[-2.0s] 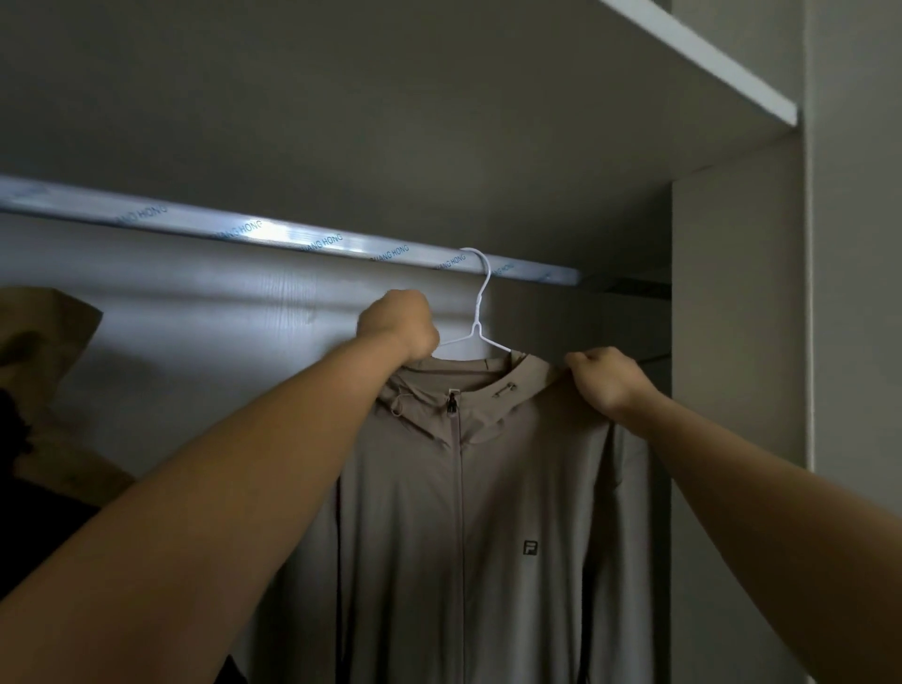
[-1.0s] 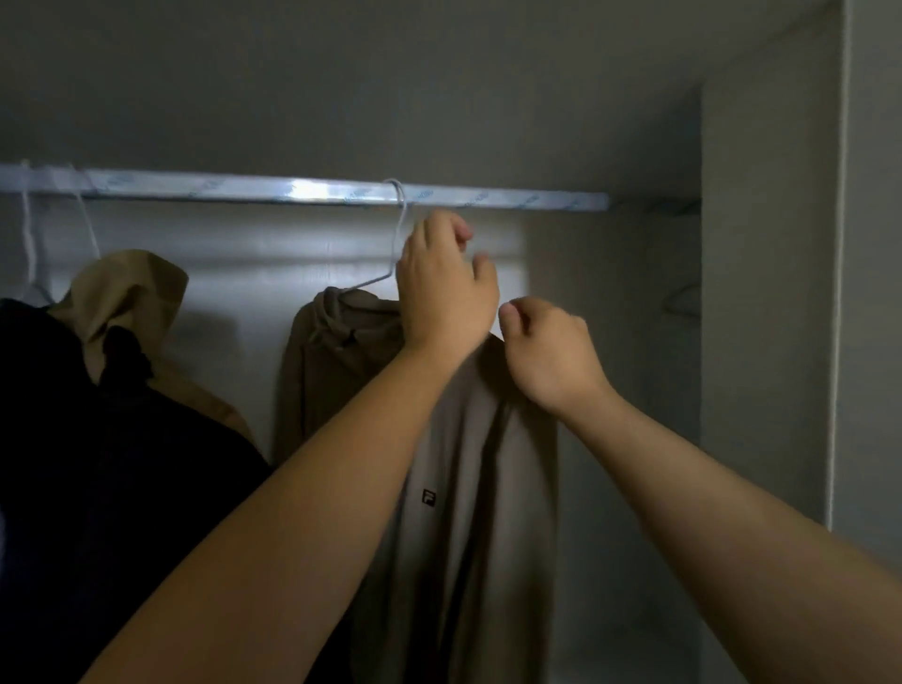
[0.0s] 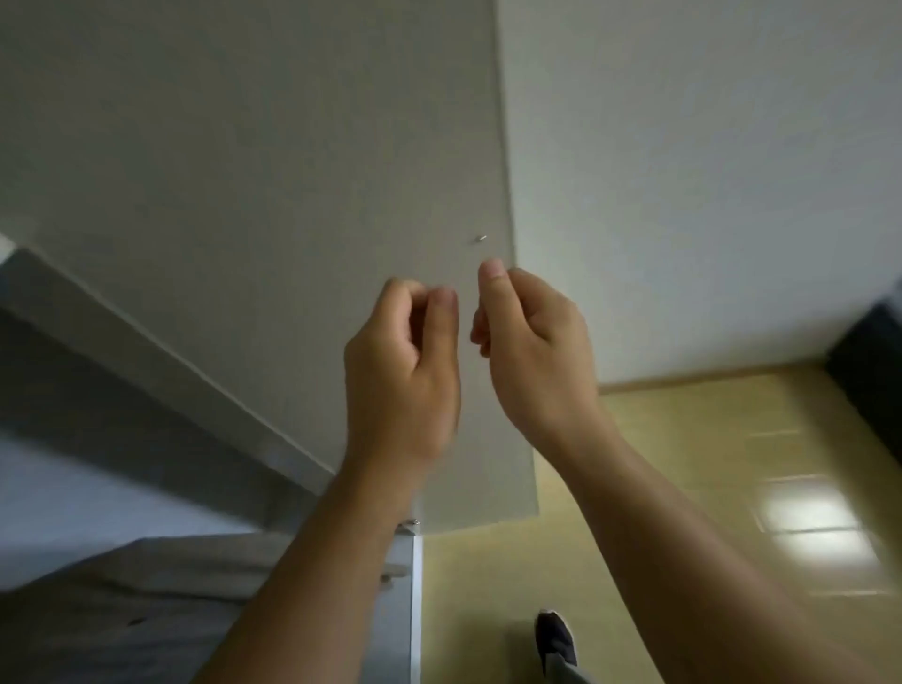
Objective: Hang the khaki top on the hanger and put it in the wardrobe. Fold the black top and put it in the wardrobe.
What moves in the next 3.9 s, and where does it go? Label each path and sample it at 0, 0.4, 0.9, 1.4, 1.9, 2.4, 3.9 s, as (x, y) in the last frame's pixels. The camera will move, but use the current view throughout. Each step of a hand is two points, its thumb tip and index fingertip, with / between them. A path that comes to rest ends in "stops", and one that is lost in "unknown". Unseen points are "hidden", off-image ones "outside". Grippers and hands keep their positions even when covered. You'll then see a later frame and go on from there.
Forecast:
left hand: (444, 288)/(452, 326) outside outside outside outside outside outside
right hand: (496, 258)/(485, 328) outside outside outside outside outside outside

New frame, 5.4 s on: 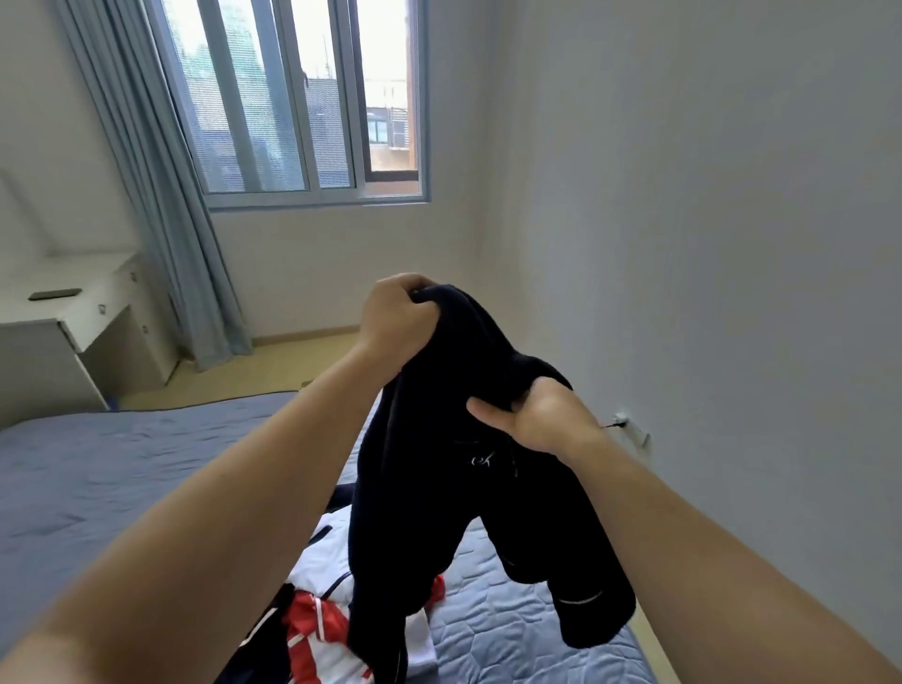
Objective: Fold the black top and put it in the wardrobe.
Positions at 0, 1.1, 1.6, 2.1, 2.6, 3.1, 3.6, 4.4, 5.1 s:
black velvet top with white piping: (451, 451) (480, 467) (504, 459) (556, 485) (583, 521) (580, 643) (508, 602) (475, 568) (451, 582)
left hand: (430, 309)/(454, 300) (399, 459)/(393, 448) (431, 398)/(407, 368) (408, 379)/(423, 380) (487, 470)/(485, 472) (474, 512)/(430, 554) (420, 535)/(399, 552) (392, 492)/(380, 505) (560, 548)/(549, 570)
right hand: (466, 399)/(500, 404) (544, 338)/(545, 351) (616, 367)/(625, 378) (710, 377)/(688, 375) (705, 425)/(700, 437) (650, 456)/(656, 458) (579, 476)/(586, 481) (494, 457)/(495, 460) (513, 512)/(521, 511)

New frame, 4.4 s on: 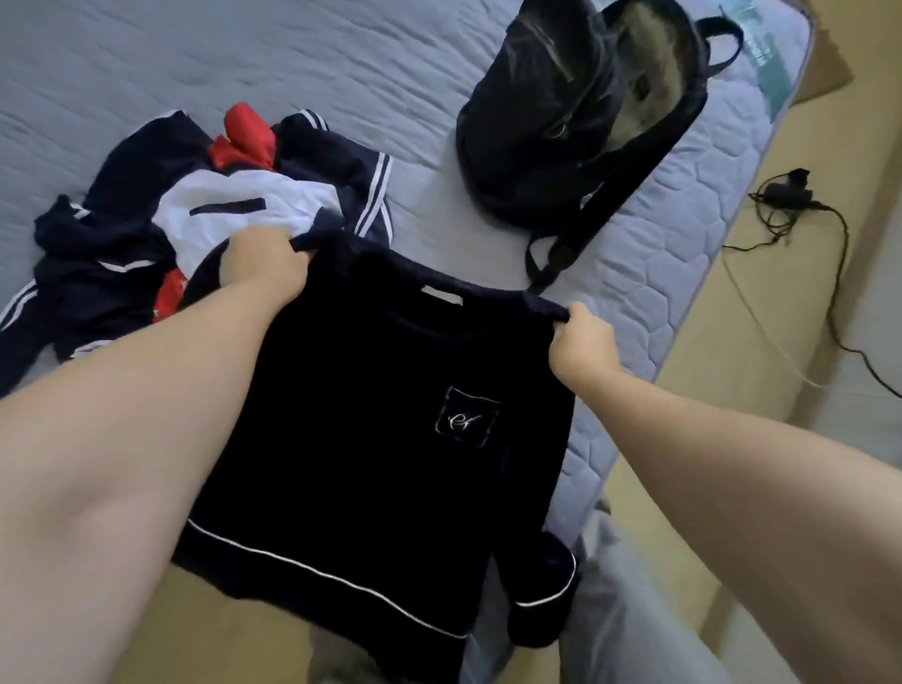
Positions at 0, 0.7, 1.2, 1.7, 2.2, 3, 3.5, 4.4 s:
black velvet top with white piping: (374, 444) (372, 404) (390, 399) (381, 404) (358, 418) (359, 419) (353, 425) (336, 442)
left hand: (310, 243)/(285, 250) (540, 505)/(502, 501) (607, 479)/(596, 463) (481, 421)/(491, 425) (411, 488)/(359, 486) (332, 479)/(328, 467) (336, 497)/(288, 532) (279, 473)/(258, 471)
right hand: (566, 322)/(566, 327) (542, 392)/(561, 394) (618, 369)/(614, 378) (568, 379)/(550, 391) (493, 444)/(500, 425) (513, 437)/(493, 414) (415, 410)/(412, 390) (388, 403)/(375, 385)

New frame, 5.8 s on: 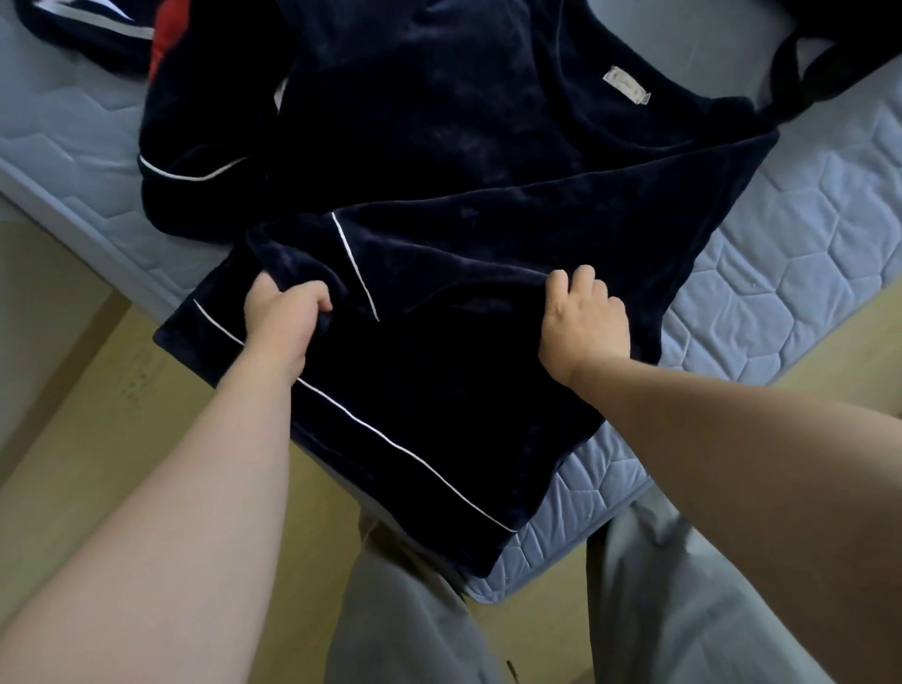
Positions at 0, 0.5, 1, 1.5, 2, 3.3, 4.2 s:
black velvet top with white piping: (430, 240) (427, 259) (430, 269) (420, 291) (408, 252) (483, 277) (460, 255)
left hand: (324, 305)/(313, 279) (271, 268)/(274, 284) (262, 294)/(260, 293) (246, 240)/(220, 233) outside/(221, 83) (408, 127)/(346, 146) (478, 304)/(480, 288)
right hand: (562, 335)/(562, 292) (525, 340)/(498, 306) (474, 305)/(482, 292) (394, 210)/(374, 178) (358, 143)/(359, 130) (603, 235)/(658, 111) (568, 386)/(575, 362)

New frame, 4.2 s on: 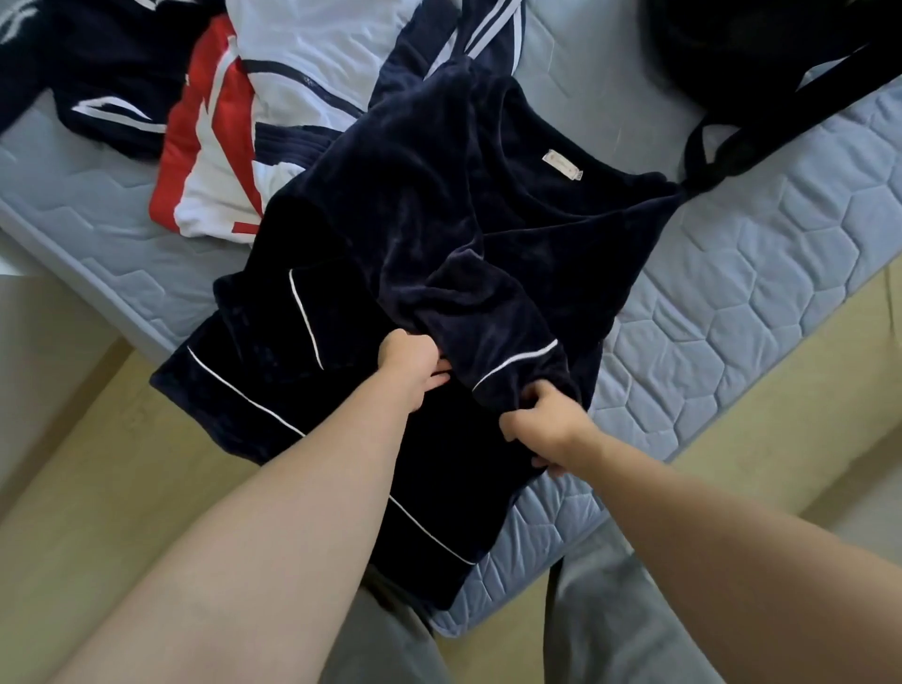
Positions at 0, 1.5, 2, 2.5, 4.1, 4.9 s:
black velvet top with white piping: (416, 310) (420, 330) (430, 319) (465, 336) (497, 247) (416, 361)
left hand: (433, 352)/(436, 337) (451, 401)/(422, 404) (401, 336)/(373, 339) (458, 127)/(449, 92) outside (248, 337)/(241, 310)
right hand: (508, 427)/(521, 404) (529, 447)/(540, 430) (527, 426)/(520, 426) (618, 246)/(651, 260) (797, 119)/(782, 119) (490, 509)/(494, 508)

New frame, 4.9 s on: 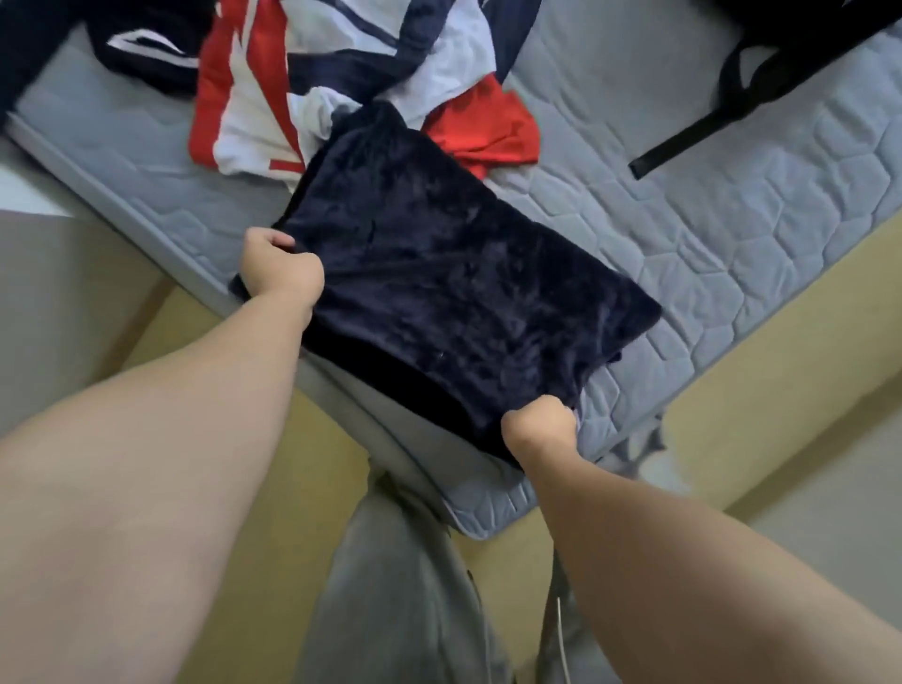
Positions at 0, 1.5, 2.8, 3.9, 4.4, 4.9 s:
black velvet top with white piping: (451, 289) (447, 293) (511, 358) (529, 386) (539, 389) (543, 378)
left hand: (296, 266)/(289, 240) (266, 258)/(302, 216) (361, 361)/(364, 355) (451, 476)/(448, 464) (461, 452)/(441, 370) (563, 434)/(547, 380)
right hand: (518, 422)/(521, 423) (625, 274)/(621, 245) (595, 224)/(572, 206) (654, 355)/(645, 339) (661, 328)/(607, 286) (653, 325)/(665, 288)

